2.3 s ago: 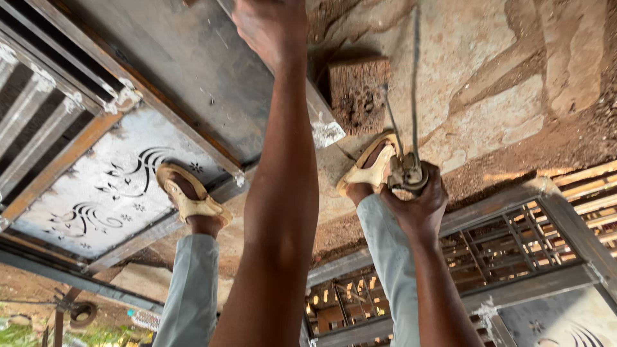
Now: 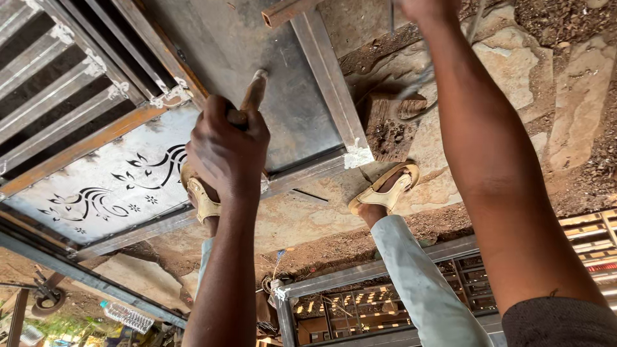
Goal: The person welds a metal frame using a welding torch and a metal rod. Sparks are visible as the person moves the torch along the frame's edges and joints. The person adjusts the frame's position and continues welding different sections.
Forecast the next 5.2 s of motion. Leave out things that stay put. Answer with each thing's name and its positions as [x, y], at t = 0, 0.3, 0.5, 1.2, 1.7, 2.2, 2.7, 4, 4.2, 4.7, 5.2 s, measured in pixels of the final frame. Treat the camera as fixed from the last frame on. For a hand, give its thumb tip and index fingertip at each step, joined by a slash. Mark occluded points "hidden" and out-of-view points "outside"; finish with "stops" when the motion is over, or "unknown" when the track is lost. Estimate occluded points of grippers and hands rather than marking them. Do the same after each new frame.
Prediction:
wooden-handled hammer: [249, 101] [248, 103] [248, 103] [245, 104] [250, 118] [238, 183] [238, 186] [261, 117] [257, 124] [204, 140] [206, 143]
welding electrode holder with cable: hidden [402, 46] [375, 57] [361, 55] [358, 165] [300, 189] [298, 185] [372, 210] [359, 208] [278, 168] [274, 165]
left hand: [250, 91]/[235, 127] [240, 106]/[235, 124] [244, 113]/[235, 125] [243, 115]/[237, 122] [253, 113]/[237, 136] [230, 194]/[222, 200] [232, 196]/[225, 204] [242, 109]/[245, 124] [236, 127]/[237, 135] [187, 146]/[186, 157] [195, 151]/[191, 163]

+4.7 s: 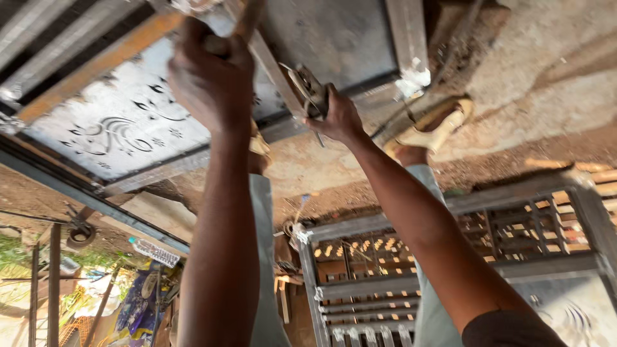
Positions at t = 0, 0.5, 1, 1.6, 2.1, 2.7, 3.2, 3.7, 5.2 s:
wooden-handled hammer: [241, 27] [245, 30] [245, 19] [273, 15] outside outside outside [226, 2] outside
welding electrode holder with cable: [313, 96] [309, 93] [302, 82] [399, 52] [431, 53] [425, 53] [400, 33] [361, 8] [442, 136]
left hand: [219, 34]/[218, 49] [229, 41]/[224, 55] [237, 34]/[231, 49] [245, 19]/[243, 32] outside outside outside [191, 17]/[193, 30] [245, 3]/[247, 12]
right hand: [308, 122]/[326, 95] [298, 112]/[316, 88] [296, 111]/[314, 88] [371, 61]/[395, 48] [403, 59]/[424, 46] [397, 60]/[416, 48] [369, 42]/[390, 26] [339, 12]/outside [432, 157]/[456, 138]

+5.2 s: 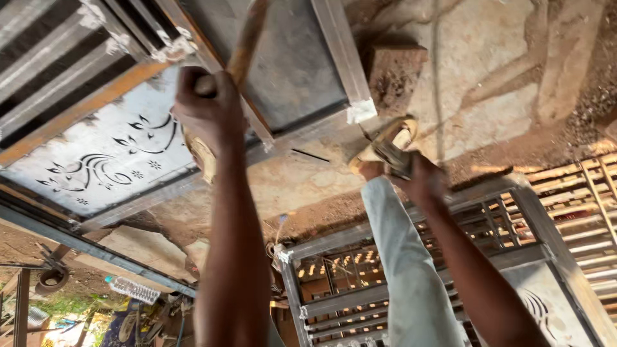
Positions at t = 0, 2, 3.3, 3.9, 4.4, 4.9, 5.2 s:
wooden-handled hammer: [238, 60] [373, 52] [368, 52] [323, 93] [289, 101] [263, 100] [264, 105]
welding electrode holder with cable: [397, 159] hidden outside [421, 24] [422, 25] [379, 23] [375, 36]
left hand: [216, 77]/[218, 84] [350, 59]/[346, 63] [344, 60]/[338, 63] [284, 111]/[283, 107] [252, 120]/[253, 116] [226, 123]/[228, 122] [231, 120]/[232, 121]

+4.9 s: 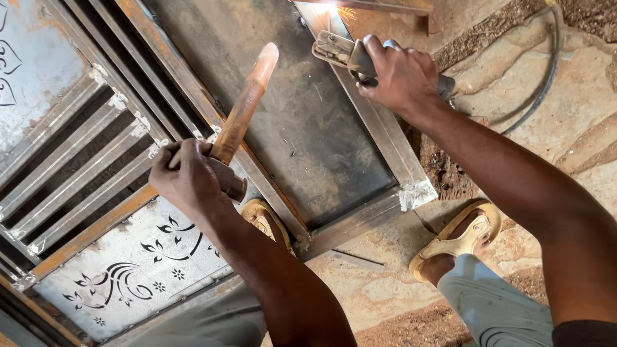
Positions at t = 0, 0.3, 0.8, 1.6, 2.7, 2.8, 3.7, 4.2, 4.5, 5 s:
wooden-handled hammer: [236, 125] [238, 133] [255, 178] [254, 211] [232, 163] [234, 162] [251, 166] [259, 168] stops
welding electrode holder with cable: [362, 60] [359, 70] [378, 182] [329, 237] [317, 250] [312, 261] [302, 227] [290, 208] [296, 210] [295, 211]
left hand: [193, 148]/[196, 148] [200, 148]/[203, 149] [222, 193]/[225, 197] [243, 223]/[240, 227] [232, 174]/[229, 154] [231, 174]/[224, 158] [241, 179]/[234, 167] [248, 177]/[241, 167] [254, 176]/[245, 160] [246, 174]/[246, 165]
right hand: [361, 95]/[373, 48] [357, 96]/[366, 55] [366, 212]/[375, 178] [321, 257]/[331, 236] [298, 256]/[320, 246] [294, 256]/[315, 248] [282, 233]/[305, 225] [269, 210]/[292, 207] [280, 207]/[287, 210] [274, 213]/[292, 209]

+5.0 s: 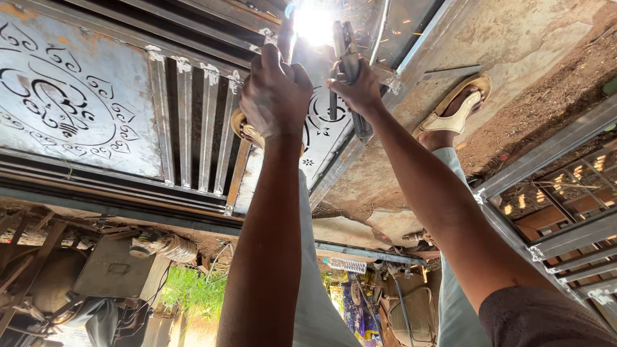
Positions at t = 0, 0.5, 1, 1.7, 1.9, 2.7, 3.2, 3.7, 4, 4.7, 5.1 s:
wooden-handled hammer: [284, 46] [284, 45] [285, 47] [283, 46] [283, 44] [282, 44] [333, 61] stops
welding electrode holder with cable: [349, 69] [349, 70] [346, 71] [344, 71] [345, 69] [370, 107] [399, 83] [371, 85] [373, 88] [370, 87] [380, 85]
left hand: [277, 66]/[271, 57] [280, 64]/[271, 55] [282, 60]/[273, 50] [282, 62]/[274, 54] [280, 63]/[271, 54] [269, 62]/[264, 62] [326, 91]/[322, 91] [330, 92]/[324, 95] stops
right hand: [329, 83]/[345, 68] [328, 84]/[342, 67] [326, 85]/[340, 69] [325, 85]/[340, 67] [325, 84]/[341, 67] [359, 129]/[380, 101] [382, 108]/[411, 75] [355, 105]/[390, 74] [355, 106]/[381, 82] [362, 105]/[379, 81] [364, 92]/[373, 83]

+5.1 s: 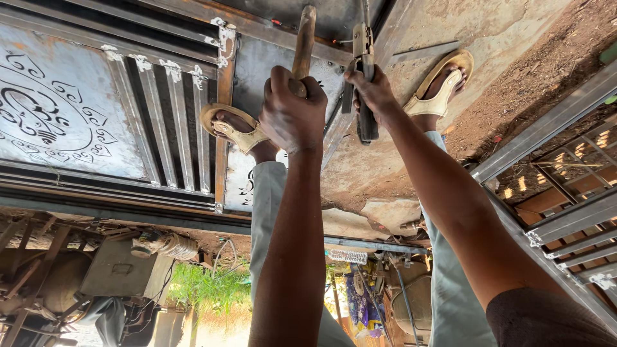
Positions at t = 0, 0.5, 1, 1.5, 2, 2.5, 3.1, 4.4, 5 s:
welding electrode holder with cable: [362, 72] [360, 67] [359, 56] [360, 74] [364, 70] [362, 69] stops
right hand: [345, 80]/[356, 71] [343, 85]/[356, 72] [345, 63]/[354, 57] [342, 87]/[355, 72] [343, 85]/[362, 73] [343, 83]/[359, 65] [339, 84]/[356, 69] [341, 84]/[358, 70] [340, 81]/[357, 62]

